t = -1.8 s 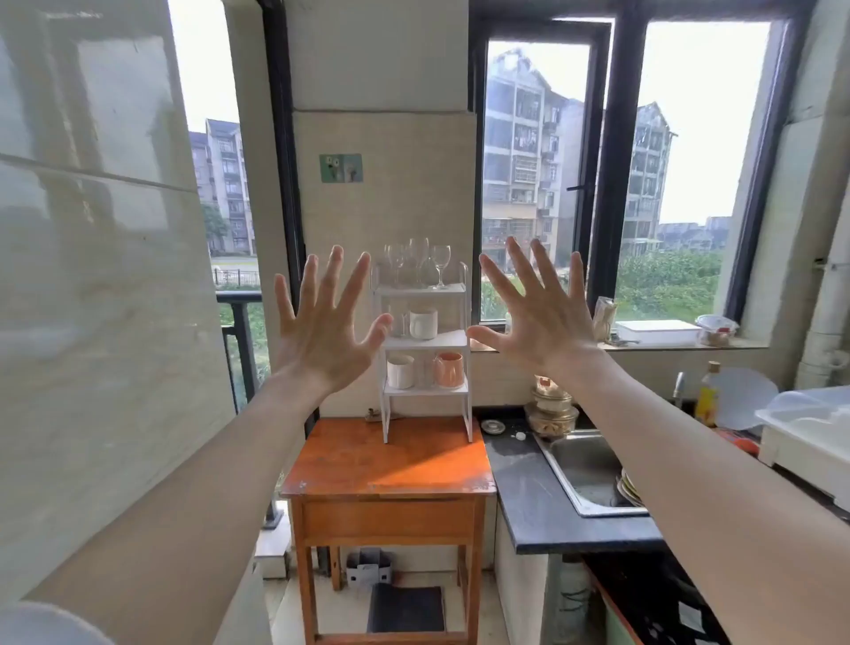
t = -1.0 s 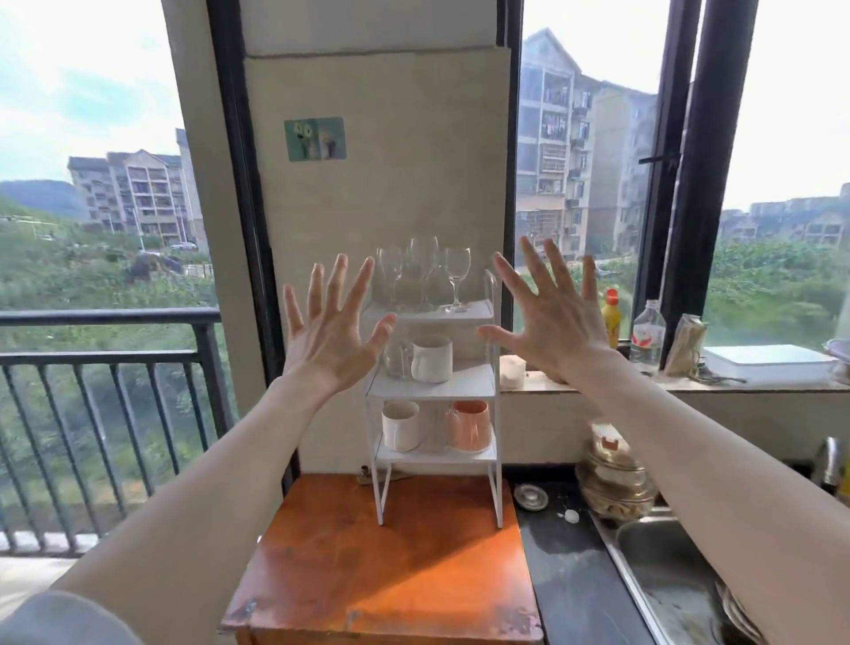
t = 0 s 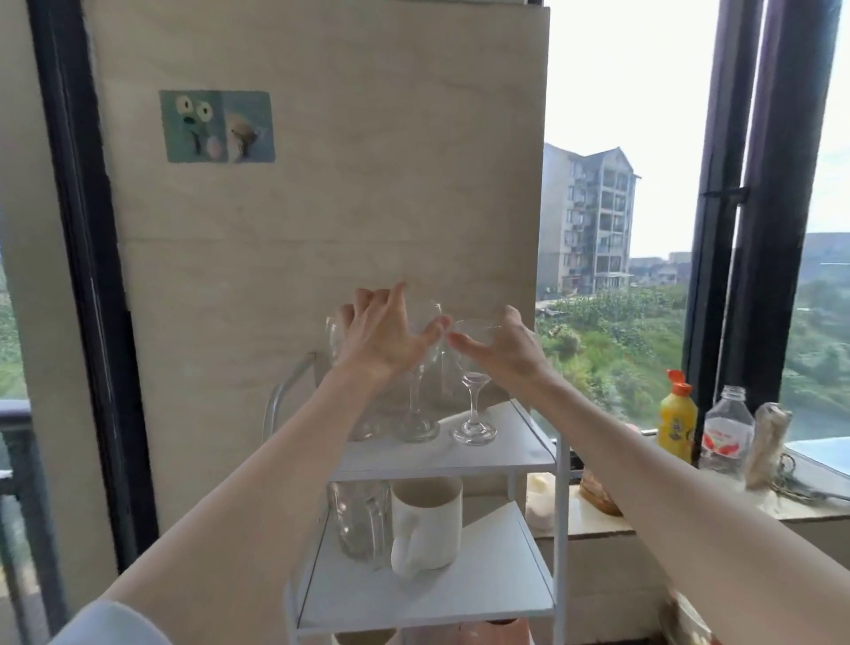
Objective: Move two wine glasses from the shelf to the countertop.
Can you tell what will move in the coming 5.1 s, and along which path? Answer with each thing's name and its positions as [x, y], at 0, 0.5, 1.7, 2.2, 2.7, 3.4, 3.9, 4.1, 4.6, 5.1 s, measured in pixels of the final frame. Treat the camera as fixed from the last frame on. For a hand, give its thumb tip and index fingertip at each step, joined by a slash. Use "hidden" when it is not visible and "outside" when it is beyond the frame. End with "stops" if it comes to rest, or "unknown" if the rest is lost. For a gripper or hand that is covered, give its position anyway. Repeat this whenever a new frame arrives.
large wine glass: [417, 366] [426, 345] hidden hidden hidden hidden hidden hidden hidden hidden
small wine glass: [474, 376] [487, 358] hidden hidden hidden hidden hidden hidden hidden hidden
left hand: [446, 312]/[404, 274] [452, 287]/[407, 263] unknown
right hand: [447, 330]/[501, 309] [464, 314]/[495, 318] unknown

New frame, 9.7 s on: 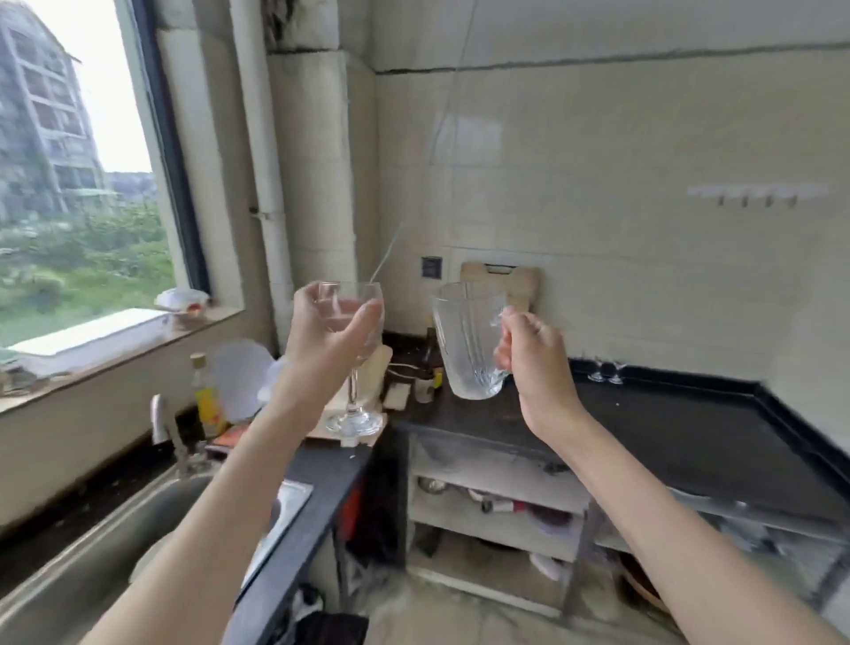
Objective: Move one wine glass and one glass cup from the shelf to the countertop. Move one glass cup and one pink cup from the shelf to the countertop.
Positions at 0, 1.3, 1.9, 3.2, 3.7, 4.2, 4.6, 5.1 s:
small wine glass: [353, 352] [647, 334] [647, 360] [647, 369] [647, 369] [647, 369] hidden hidden
ribbed glass cup: [470, 340] [702, 339] [675, 365] [669, 374] [669, 374] [669, 374] hidden hidden
left hand: [375, 302]/[342, 286] [659, 321]/[642, 314] [655, 355]/[648, 348] [661, 354]/[645, 342] [656, 338]/[641, 321] [601, 360]/[569, 338] [512, 519]/[463, 482] unknown
right hand: [503, 310]/[516, 343] [715, 326]/[718, 333] [684, 360]/[678, 365] [682, 360]/[682, 367] [677, 338]/[673, 320] [610, 356]/[590, 327] [526, 466]/[481, 408] outside

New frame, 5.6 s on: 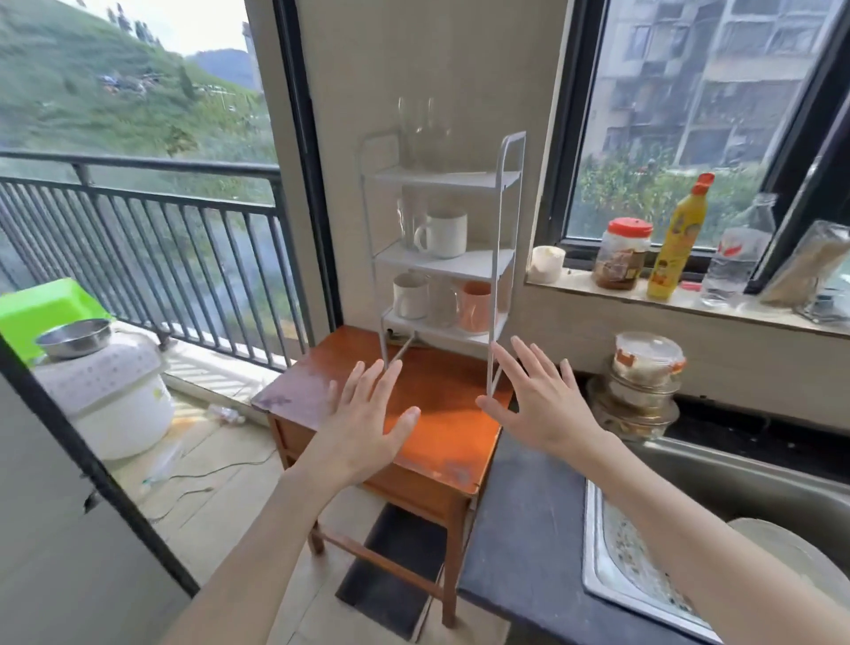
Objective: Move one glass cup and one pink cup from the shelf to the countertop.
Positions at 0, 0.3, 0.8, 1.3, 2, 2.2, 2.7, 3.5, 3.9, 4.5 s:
smooth clear glass cup: [444, 301] [444, 301] [444, 301] [444, 301] [418, 310] [406, 323] [535, 449] hidden hidden hidden
pink cup: [474, 306] [474, 306] [474, 306] [474, 306] [455, 311] [447, 329] [619, 510] hidden hidden hidden
left hand: [411, 404]/[397, 356] [425, 351]/[417, 325] [443, 301]/[453, 302] [446, 290]/[457, 305] [404, 304]/[403, 312] [390, 318]/[385, 324] [512, 425]/[498, 446] unknown
right hand: [477, 394]/[492, 336] [462, 351]/[474, 317] [466, 326]/[477, 315] [475, 312]/[473, 312] [461, 316]/[451, 330] [456, 333]/[452, 354] [638, 544]/[622, 570] unknown

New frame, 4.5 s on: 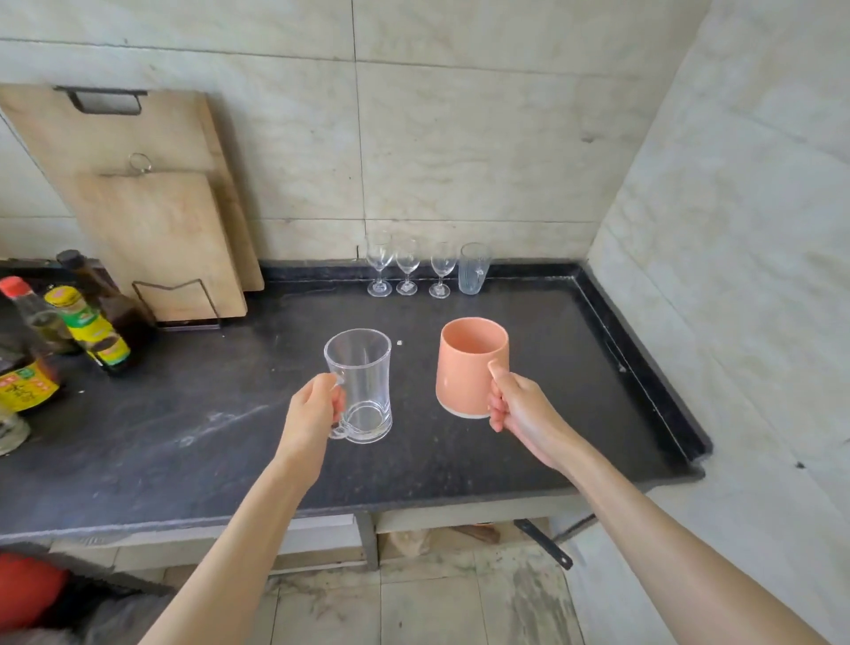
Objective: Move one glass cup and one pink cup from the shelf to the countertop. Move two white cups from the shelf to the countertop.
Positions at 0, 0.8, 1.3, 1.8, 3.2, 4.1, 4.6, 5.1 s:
smooth clear glass cup: [360, 386] [369, 299] [377, 290] [377, 286] hidden hidden hidden hidden
pink cup: [471, 367] [426, 292] [414, 283] [414, 286] hidden hidden hidden hidden
left hand: [336, 385]/[332, 400] [362, 302]/[375, 311] [369, 295]/[380, 305] [370, 286]/[374, 296] unknown
right hand: [492, 363]/[500, 400] [435, 295]/[434, 314] [419, 292]/[413, 306] [418, 294]/[414, 308] unknown

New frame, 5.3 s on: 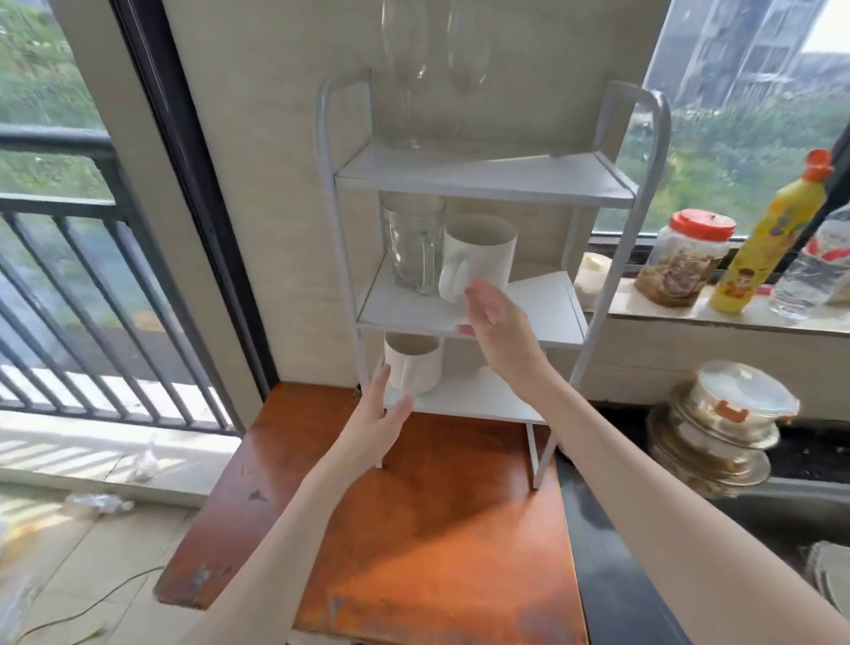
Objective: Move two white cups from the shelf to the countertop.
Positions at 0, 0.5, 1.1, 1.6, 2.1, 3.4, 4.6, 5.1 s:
small plain white cup: [413, 362] [412, 363] [424, 394] [703, 623] hidden hidden hidden hidden
large white cup with print: [477, 258] [477, 257] [496, 298] outside hidden hidden hidden hidden
left hand: [412, 391]/[389, 359] [420, 371]/[420, 374] [417, 399]/[418, 426] outside unknown
right hand: [464, 297]/[465, 280] [458, 266]/[439, 279] [515, 313]/[508, 342] outside unknown

